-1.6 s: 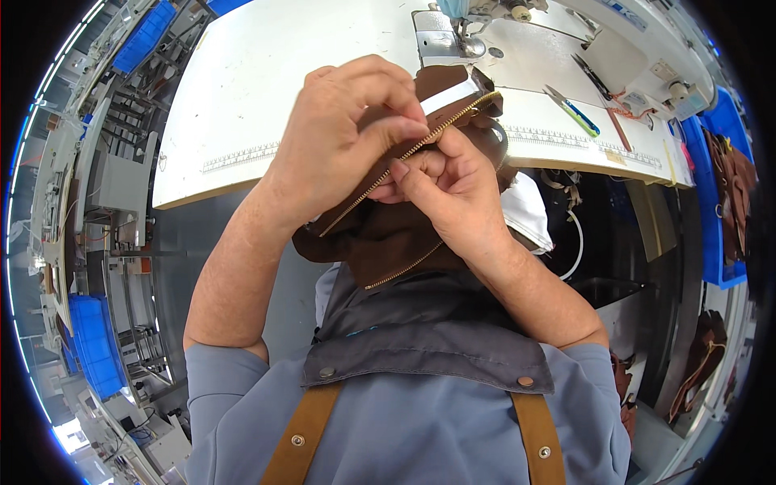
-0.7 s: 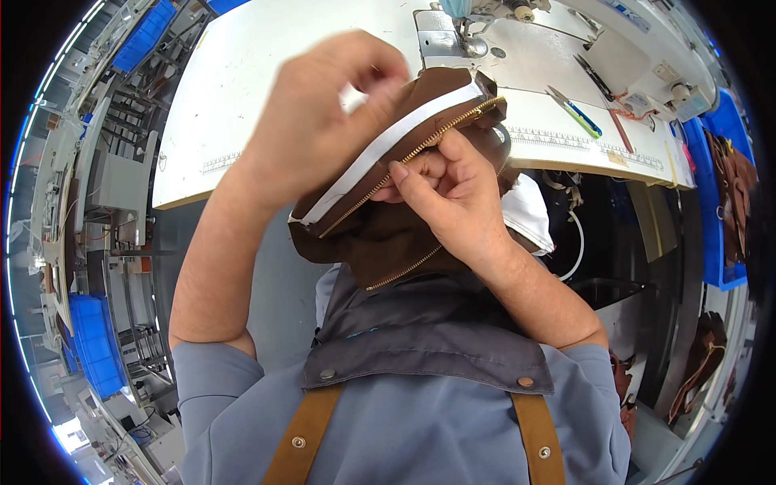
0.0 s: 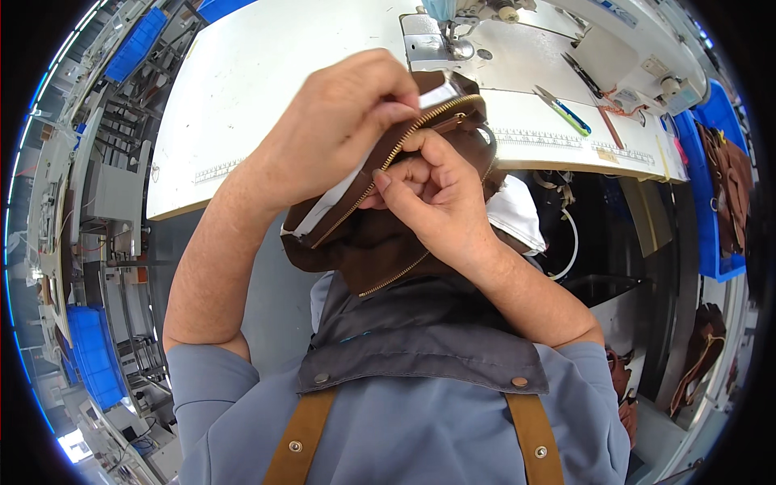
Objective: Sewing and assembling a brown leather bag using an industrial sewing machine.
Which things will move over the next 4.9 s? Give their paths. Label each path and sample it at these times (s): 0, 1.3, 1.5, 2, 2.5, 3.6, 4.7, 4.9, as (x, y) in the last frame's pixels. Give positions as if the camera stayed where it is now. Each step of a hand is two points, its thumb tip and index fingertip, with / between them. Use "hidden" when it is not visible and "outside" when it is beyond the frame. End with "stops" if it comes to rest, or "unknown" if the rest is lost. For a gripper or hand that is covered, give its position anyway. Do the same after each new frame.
left hand: (399, 110)/(398, 104) (298, 123)/(333, 89) (297, 127)/(329, 93) (298, 127)/(322, 91) (293, 124)/(317, 96) (296, 120)/(316, 90) (304, 110)/(313, 77) (327, 131)/(307, 130)
right hand: (381, 178)/(382, 160) (450, 73)/(444, 64) (425, 83)/(427, 85) (494, 66)/(494, 80) (478, 61)/(476, 71) (506, 71)/(512, 61) (458, 131)/(458, 120) (453, 126)/(453, 119)

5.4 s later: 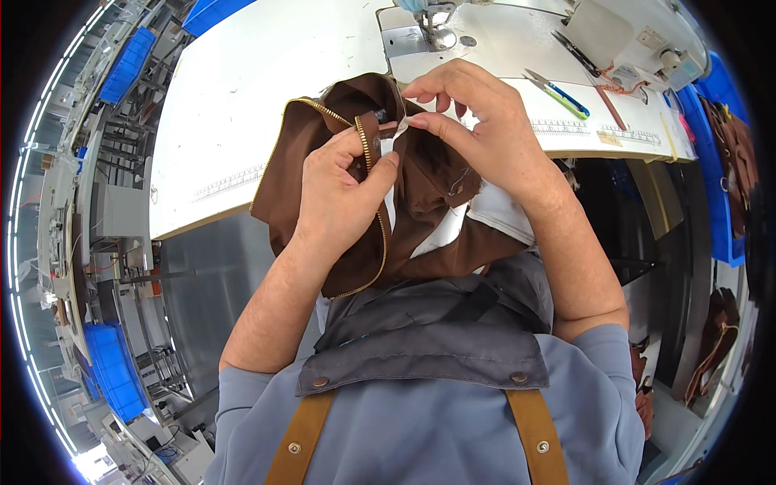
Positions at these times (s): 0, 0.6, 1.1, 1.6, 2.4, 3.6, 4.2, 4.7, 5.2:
left hand: (393, 160)/(394, 133) (381, 156)/(395, 149) (366, 155)/(382, 138) (376, 156)/(389, 138) (380, 161)/(390, 133) (341, 125)/(348, 98) (261, 106)/(260, 83) (435, 285)/(428, 254) (402, 222)/(358, 184)
right hand: (417, 121)/(414, 97) (429, 97)/(432, 92) (518, 67)/(531, 70) (398, 126)/(392, 107) (445, 95)/(438, 79) (524, 105)/(522, 105) (481, 238)/(493, 164) (503, 257)/(532, 182) (478, 264)/(497, 231)

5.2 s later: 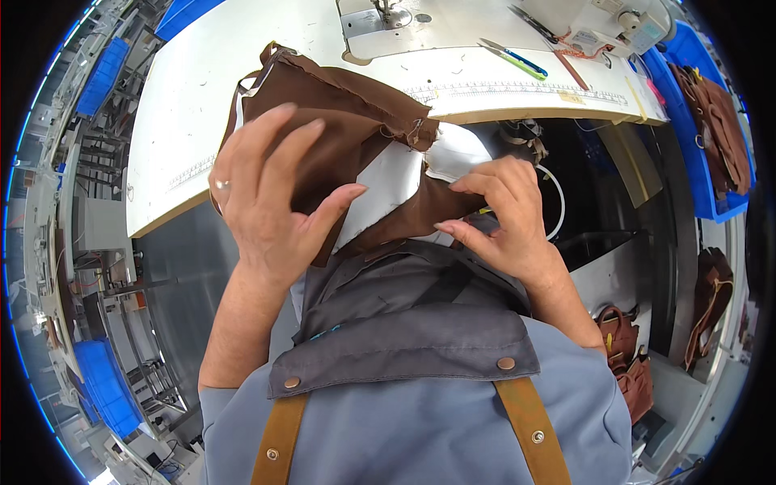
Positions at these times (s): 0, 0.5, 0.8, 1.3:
left hand: (359, 176)/(313, 140) (407, 174)/(413, 161) (388, 178)/(397, 162) (418, 159)/(406, 152)
right hand: (446, 225)/(460, 187) (433, 146)/(444, 151) (439, 137)/(441, 149) (440, 143)/(443, 155)

